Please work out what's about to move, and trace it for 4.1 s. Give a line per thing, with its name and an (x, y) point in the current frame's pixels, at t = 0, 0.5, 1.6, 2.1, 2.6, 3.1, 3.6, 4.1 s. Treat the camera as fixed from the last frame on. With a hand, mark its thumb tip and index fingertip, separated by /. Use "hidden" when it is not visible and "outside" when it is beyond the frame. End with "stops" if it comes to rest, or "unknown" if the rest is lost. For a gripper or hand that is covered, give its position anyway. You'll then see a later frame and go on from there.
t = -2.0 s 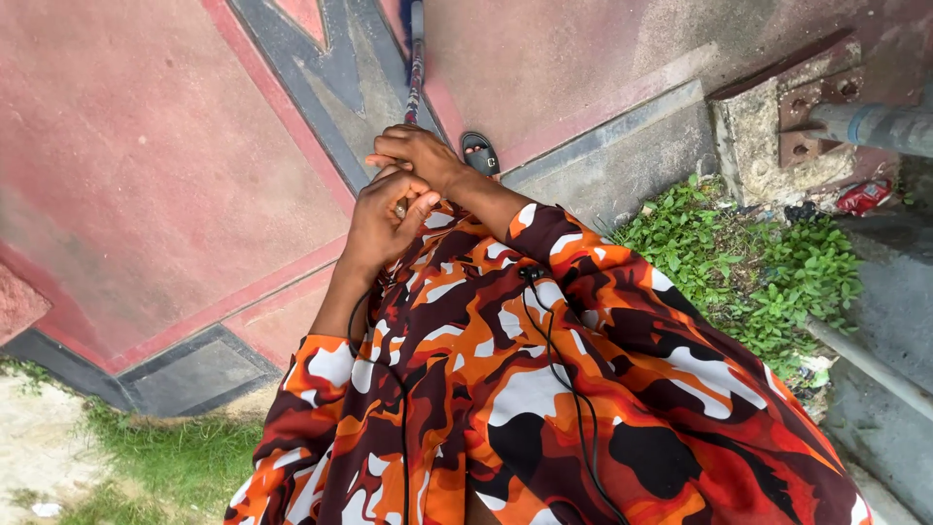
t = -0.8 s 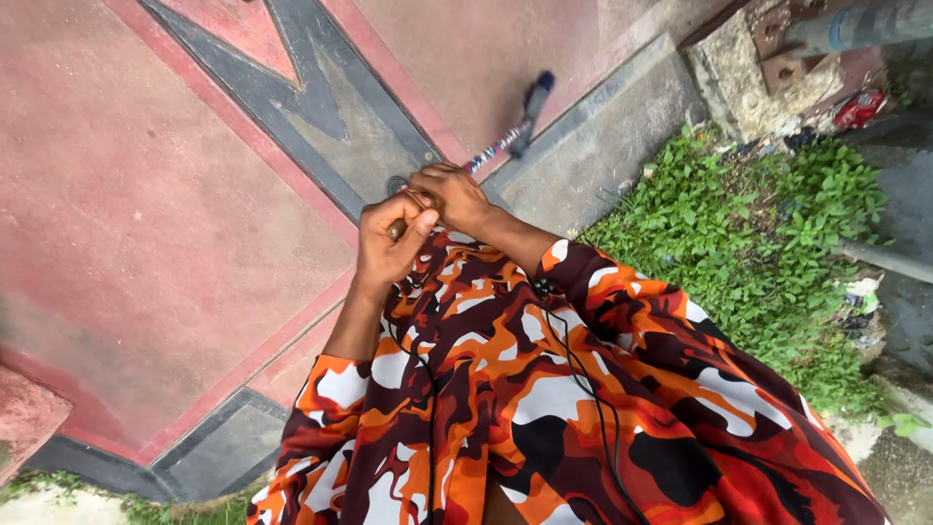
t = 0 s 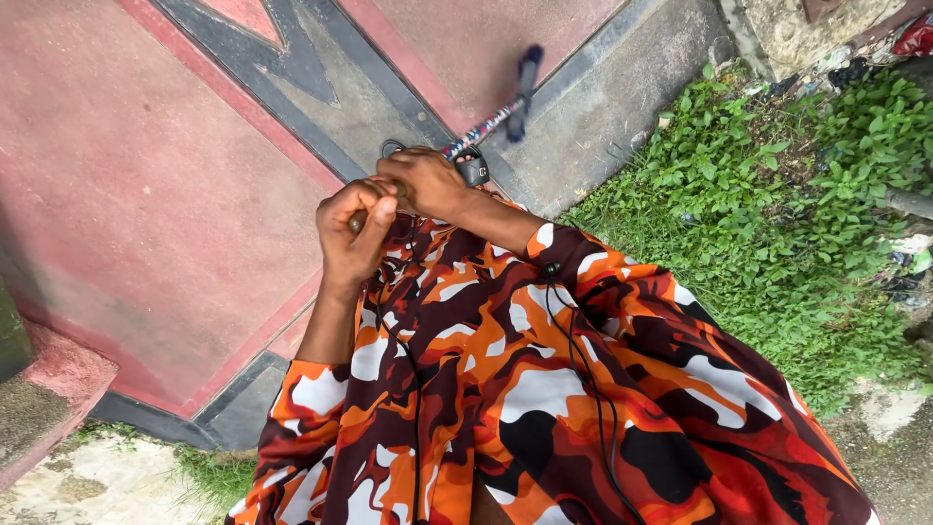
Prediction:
broom with blue bristles and patterned handle: (478, 133) (493, 131) (372, 71) (576, 1) (521, 86) (564, 160) (637, 148) (639, 142)
left hand: (392, 201)/(381, 222) (428, 179)/(421, 195) (347, 189)/(343, 207) (531, 98)/(529, 116) (551, 157)/(549, 173) (633, 250)/(636, 251) (693, 190)/(708, 201) (741, 222)/(752, 231)
right hand: (387, 194)/(390, 179) (422, 180)/(420, 170) (351, 188)/(351, 176) (526, 122)/(522, 111) (528, 181)/(520, 170) (589, 237)/(577, 231) (690, 190)/(669, 195) (670, 218)/(670, 198)

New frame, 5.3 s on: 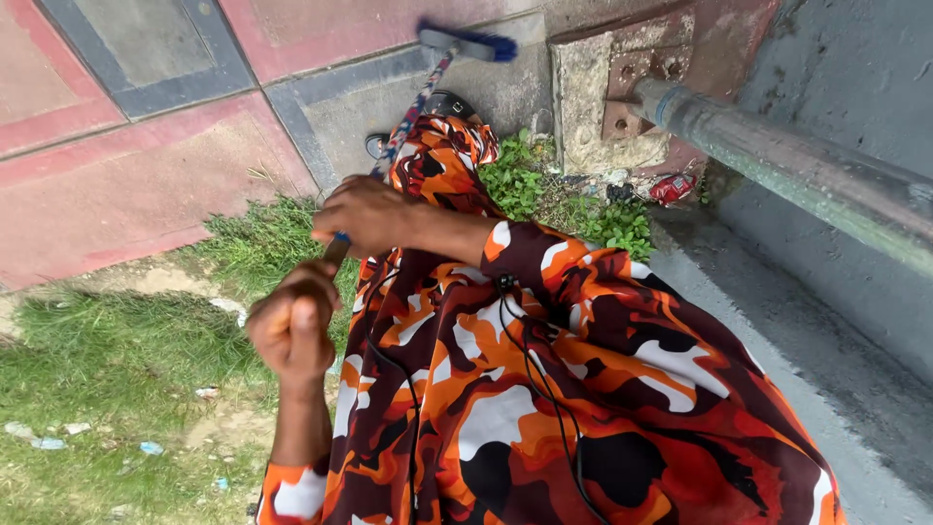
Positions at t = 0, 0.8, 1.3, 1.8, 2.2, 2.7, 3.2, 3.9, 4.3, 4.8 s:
broom with blue bristles and patterned handle: (414, 112) (451, 19) (564, 1) (434, 1) (576, 18) (462, 68) (456, 52) outside outside outside
left hand: (304, 302)/(318, 323) (448, 182)/(405, 212) (494, 156)/(455, 174) (478, 186)/(433, 200) (482, 162)/(428, 159) (430, 185)/(378, 182) (415, 218)/(344, 209) (612, 125)/(538, 104) (616, 90)/(570, 76) (587, 20)/(542, 17)
right hand: (333, 244)/(339, 237) (378, 134)/(406, 129) (475, 140)/(468, 126) (382, 133)/(411, 126) (448, 98)/(464, 98) (382, 123)/(399, 122) (344, 128)/(367, 115) (468, 51)/(475, 39) (527, 42)/(536, 31) outside

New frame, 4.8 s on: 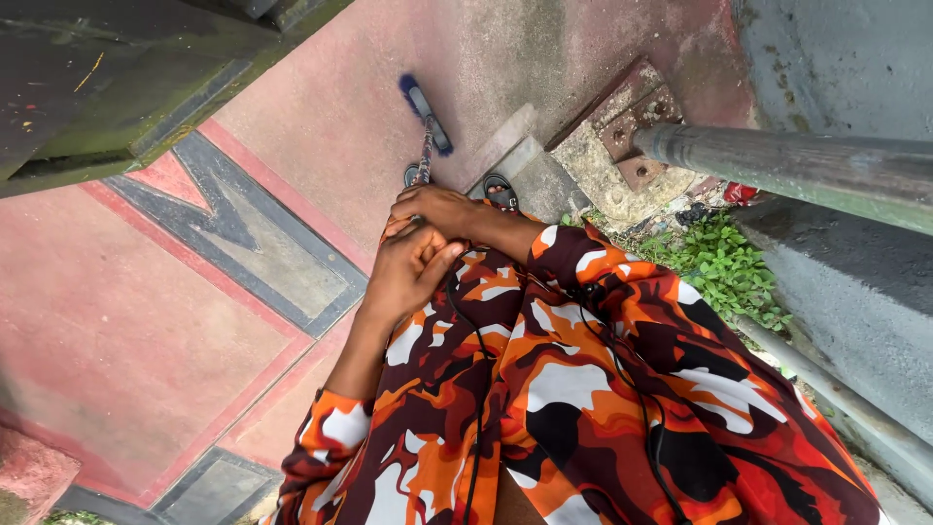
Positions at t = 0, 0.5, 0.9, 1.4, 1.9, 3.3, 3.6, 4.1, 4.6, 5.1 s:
broom with blue bristles and patterned handle: (426, 152) (363, 120) (333, 111) (262, 131) (436, 50) (164, 232) (218, 163) (129, 287) (160, 156) (168, 194)
left hand: (455, 250)/(434, 260) (342, 218)/(321, 233) (335, 185)/(326, 198) (298, 215)/(287, 237) (395, 142)/(383, 165) (235, 240)/(235, 267) (224, 226)/(226, 250) (142, 284)/(162, 307) (185, 248)/(205, 274) (223, 190)/(227, 213)
right hand: (406, 237)/(407, 225) (325, 198)/(350, 188) (333, 172)/(339, 176) (291, 228)/(308, 206) (410, 151)/(407, 138) (227, 273)/(234, 254) (252, 221)/(262, 206) (219, 321)/(215, 292) (246, 249)/(241, 229) (232, 230)/(233, 212)

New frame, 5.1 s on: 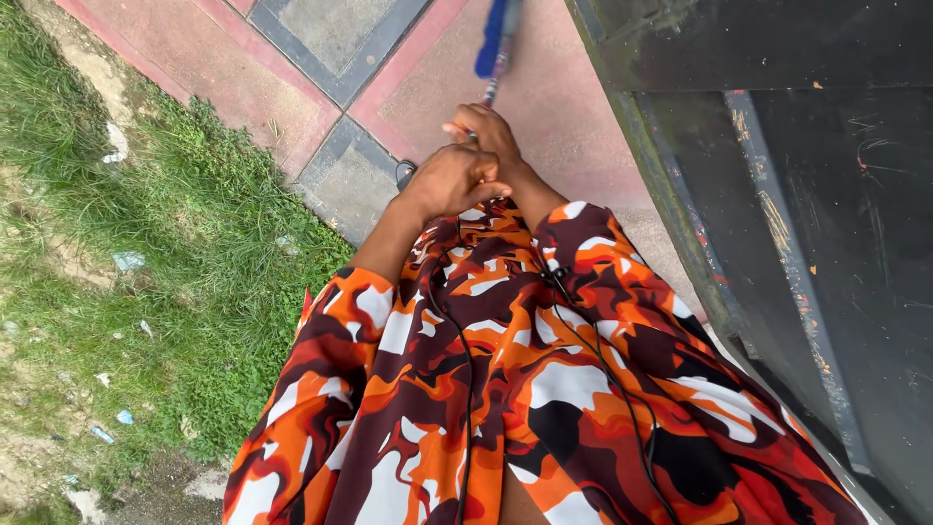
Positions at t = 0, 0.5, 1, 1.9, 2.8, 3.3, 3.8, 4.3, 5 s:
broom with blue bristles and patterned handle: (493, 85) (576, 163) (381, 37) (455, 10) (534, 90) (608, 150) (564, 154) (518, 182) (557, 215)
left hand: (507, 193)/(481, 181) (516, 186)/(484, 190) (427, 176)/(416, 173) (502, 159)/(487, 153) (575, 208)/(559, 196) (623, 236)/(598, 228) (596, 261)/(578, 251) (548, 291)/(534, 280) (574, 301)/(550, 286)
right hand: (449, 129)/(467, 130) (484, 175)/(488, 160) (391, 145)/(392, 129) (458, 115)/(460, 107) (517, 167)/(527, 160) (565, 194)/(567, 186) (549, 217)/(555, 214) (501, 225)/(505, 220) (540, 229)/(542, 227)

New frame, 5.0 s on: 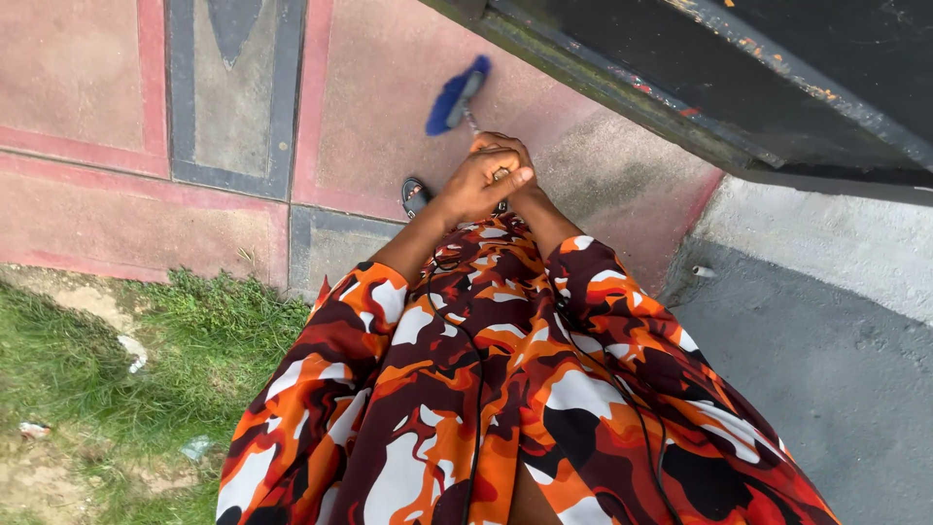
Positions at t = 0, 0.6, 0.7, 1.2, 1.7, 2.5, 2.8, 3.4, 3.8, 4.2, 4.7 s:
broom with blue bristles and patterned handle: (471, 121) (499, 117) (494, 122) (598, 123) (542, 117) (550, 105) (568, 106) (523, 103) (654, 157) (625, 132) (639, 163)
left hand: (528, 176)/(502, 181) (582, 188)/(547, 201) (584, 179)/(554, 194) (649, 229)/(605, 222) (598, 214)/(569, 206) (603, 174)/(602, 163) (591, 174)/(603, 160) (583, 188)/(596, 172) (601, 166)/(608, 169) (615, 178)/(619, 177) (620, 179)/(624, 183)
right hand: (477, 155)/(477, 152) (500, 178)/(501, 171) (502, 172)/(505, 167) (571, 177)/(567, 163) (510, 186)/(522, 177) (512, 149)/(538, 147) (535, 140)/(552, 145) (507, 150)/(530, 148) (560, 174)/(565, 163) (529, 173)/(539, 159) (555, 153)/(563, 160)

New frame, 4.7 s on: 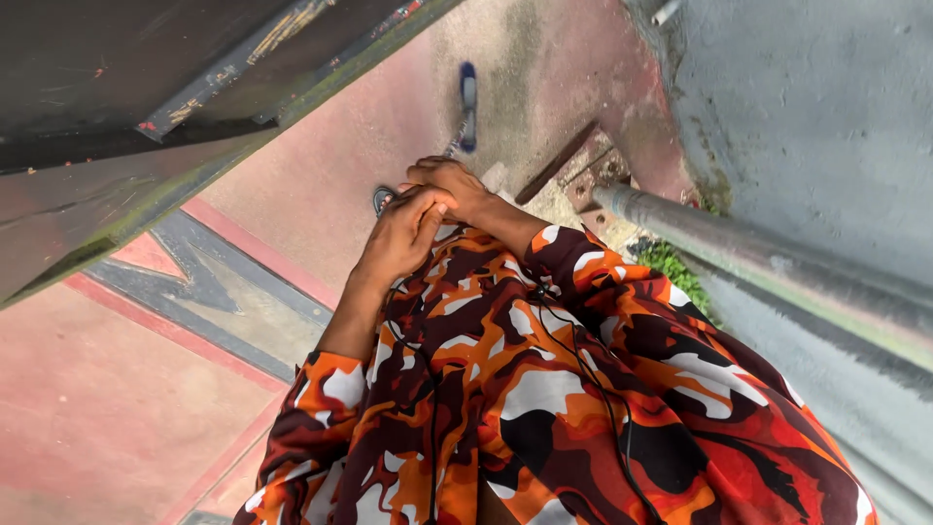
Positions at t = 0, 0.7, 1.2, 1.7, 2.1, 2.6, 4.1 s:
broom with blue bristles and patterned handle: (455, 143) (466, 174) (480, 184) (537, 189) (591, 185) (543, 182) (566, 242)
left hand: (441, 208)/(449, 202) (444, 244)/(451, 240) (477, 231)/(482, 227) (516, 251)/(521, 250) (555, 233)/(561, 232) (513, 238)/(523, 236) (540, 314)/(539, 281)
right hand: (409, 196)/(421, 187) (400, 213)/(417, 209) (430, 227)/(430, 214) (448, 229)/(458, 217) (496, 203)/(500, 198) (460, 212)/(464, 203) (497, 239)/(499, 241)

